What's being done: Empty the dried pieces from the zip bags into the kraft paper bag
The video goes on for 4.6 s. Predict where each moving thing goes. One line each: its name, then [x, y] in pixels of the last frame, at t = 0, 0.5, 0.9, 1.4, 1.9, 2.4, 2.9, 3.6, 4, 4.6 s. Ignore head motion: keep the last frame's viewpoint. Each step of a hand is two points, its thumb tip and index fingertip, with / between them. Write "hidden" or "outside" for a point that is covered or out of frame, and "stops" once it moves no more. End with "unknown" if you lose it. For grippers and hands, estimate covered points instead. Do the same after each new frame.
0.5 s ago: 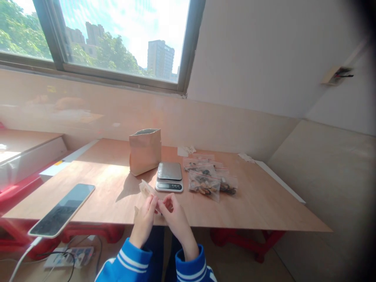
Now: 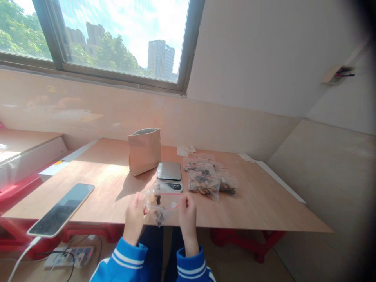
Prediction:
clear zip bag: [160, 207] [169, 201] [154, 179] [151, 176] [154, 178] stops
bunch of dried pieces: hidden hidden hidden hidden hidden [151, 178] [156, 167] [148, 126] hidden hidden
left hand: [145, 194]/[147, 207] [158, 197]/[168, 197] [146, 177]/[156, 175] [146, 173]/[150, 171] [147, 172]/[157, 173] [147, 174]/[153, 175] [146, 174]/[154, 172] stops
right hand: [180, 195]/[181, 207] [187, 200]/[171, 197] [185, 194]/[177, 211] [155, 174]/[147, 173] [148, 180]/[149, 172] [151, 180]/[145, 177] [153, 168]/[148, 167] [149, 126]/[146, 125] [147, 134]/[143, 134] [149, 144]/[145, 142]

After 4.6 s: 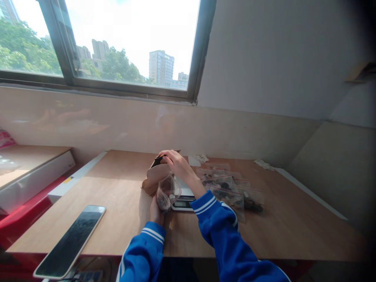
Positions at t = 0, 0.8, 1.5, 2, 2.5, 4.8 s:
clear zip bag: [168, 193] [169, 193] [162, 200] [158, 200] [158, 200] hidden
left hand: [159, 193]/[166, 188] [159, 191]/[167, 187] [152, 192]/[159, 186] [147, 195]/[155, 189] [149, 193]/[155, 187] unknown
right hand: [165, 158]/[160, 155] [167, 155]/[162, 155] [177, 171]/[177, 169] [159, 198]/[153, 196] [173, 155]/[169, 152] [175, 164]/[173, 160]

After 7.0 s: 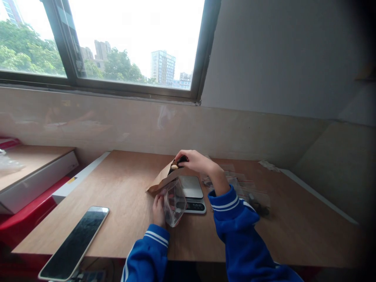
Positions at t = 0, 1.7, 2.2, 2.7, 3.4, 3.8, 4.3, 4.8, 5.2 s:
clear zip bag: [174, 204] hidden [172, 203] [170, 204] [172, 202] [172, 204] [164, 201] [171, 206] [179, 204]
kraft paper bag: [163, 177] [161, 167] [161, 167] [161, 167] [161, 167] [163, 170] [164, 168] [168, 168] [168, 168]
small bunch of dark dried pieces: hidden hidden hidden [168, 199] [166, 147] hidden hidden hidden hidden
right hand: [180, 165]/[176, 162] [171, 216]/[167, 215] [170, 213]/[161, 204] [169, 200]/[167, 199] [168, 146]/[167, 146] [167, 145]/[164, 145] [174, 150]/[167, 152] [174, 182]/[175, 177] [185, 181]/[183, 178]

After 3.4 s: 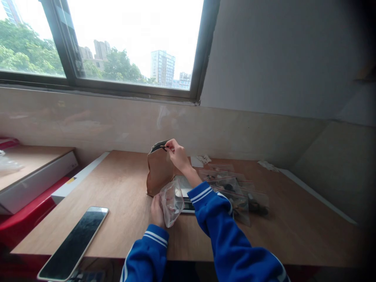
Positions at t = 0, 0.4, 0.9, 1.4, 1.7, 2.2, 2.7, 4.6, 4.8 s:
clear zip bag: [172, 202] [171, 204] [163, 201] [170, 205] [178, 204] [179, 216] [180, 216] [158, 210] [157, 207]
left hand: [160, 193]/[165, 192] [159, 193]/[165, 192] [156, 193]/[162, 190] [157, 194]/[163, 190] [169, 197]/[166, 192] [167, 194]/[171, 199] [166, 194]/[171, 192] [148, 209]/[148, 201] [147, 206]/[147, 199]
right hand: [167, 146]/[166, 146] [166, 145]/[163, 145] [173, 150]/[166, 152] [173, 182]/[174, 177] [184, 181]/[181, 178] [182, 191]/[178, 191] [194, 189]/[186, 194] [214, 212]/[210, 212] [230, 201]/[225, 197]

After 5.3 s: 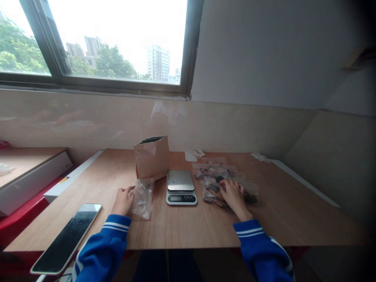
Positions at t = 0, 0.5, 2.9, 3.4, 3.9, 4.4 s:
clear zip bag: [219, 193] [209, 190] [173, 221] [177, 221] [175, 219] [173, 207]
left hand: [131, 192]/[134, 187] [161, 204]/[160, 196] [164, 204]/[176, 202] [160, 207]/[165, 200] [166, 204]/[169, 195] [164, 195]/[169, 190]
right hand: [223, 188]/[221, 186] [211, 186]/[210, 185] [200, 208]/[194, 204] [170, 213]/[171, 199] [172, 205]/[171, 197] [173, 204]/[169, 193]

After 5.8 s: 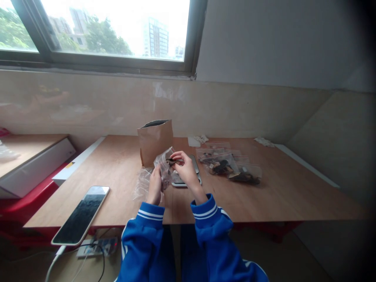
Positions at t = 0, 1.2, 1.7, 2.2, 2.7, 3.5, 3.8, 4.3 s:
clear zip bag: [164, 167] [159, 174] [160, 175] [162, 176] [164, 181] stops
bunch of dark dried pieces: [175, 161] [149, 125] [152, 129] hidden hidden hidden hidden hidden
left hand: [162, 164]/[165, 162] [156, 174]/[161, 171] [156, 174]/[162, 171] [157, 173]/[164, 169] [156, 173]/[164, 171] [157, 174]/[166, 173] [156, 174]/[165, 172] [157, 173]/[164, 170]
right hand: [172, 163]/[171, 158] [157, 124]/[149, 122] [157, 134]/[152, 134] [165, 143]/[159, 142] [160, 194]/[158, 180] [160, 198]/[155, 183] [158, 194]/[156, 187] [165, 174]/[165, 169]

